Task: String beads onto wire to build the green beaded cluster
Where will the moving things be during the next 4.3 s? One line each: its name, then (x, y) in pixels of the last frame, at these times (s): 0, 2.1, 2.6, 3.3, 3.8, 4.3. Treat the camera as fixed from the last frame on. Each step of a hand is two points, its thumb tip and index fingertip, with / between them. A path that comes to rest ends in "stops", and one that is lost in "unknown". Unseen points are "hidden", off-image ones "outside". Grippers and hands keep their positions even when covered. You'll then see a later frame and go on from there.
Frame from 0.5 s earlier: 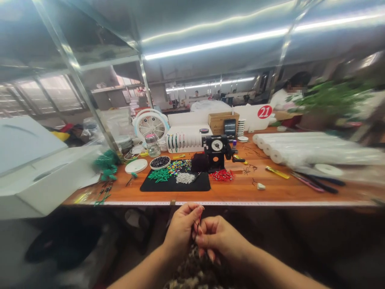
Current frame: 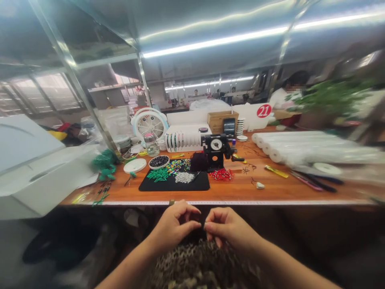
thin dark beading wire: (202, 224) (209, 209) (204, 211) (200, 208) (202, 213) (203, 234)
blue-handled pliers: (322, 181) (252, 231) (240, 230) (224, 228) (221, 228) (229, 236)
left hand: (200, 223)/(199, 215) (212, 208)/(209, 215) (205, 210)/(203, 214) (204, 214)/(201, 202) (205, 216)/(204, 213) (205, 235)/(197, 238)
right hand: (203, 226)/(209, 230) (258, 238)/(242, 238) unknown

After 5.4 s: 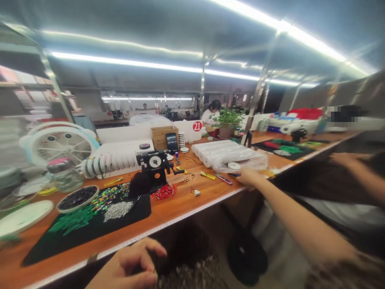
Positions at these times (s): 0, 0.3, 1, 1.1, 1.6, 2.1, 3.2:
thin dark beading wire: (154, 243) (159, 231) (192, 202) (193, 199) (193, 198) (192, 186) (193, 188)
purple thread snips: (224, 179) (221, 177) (205, 182) (208, 180) (210, 180) (202, 188) hidden
left hand: (158, 276)/(148, 285) (167, 239)/(157, 245) (197, 201)/(194, 208) (196, 200)/(194, 206) (197, 196)/(192, 200) (193, 188)/(190, 192) (196, 187)/(193, 191)
right hand: (238, 176)/(241, 178) (222, 173)/(226, 173) (193, 192)/(200, 200) (196, 189)/(201, 196) (199, 187)/(204, 195) (199, 189)/(199, 200) unknown

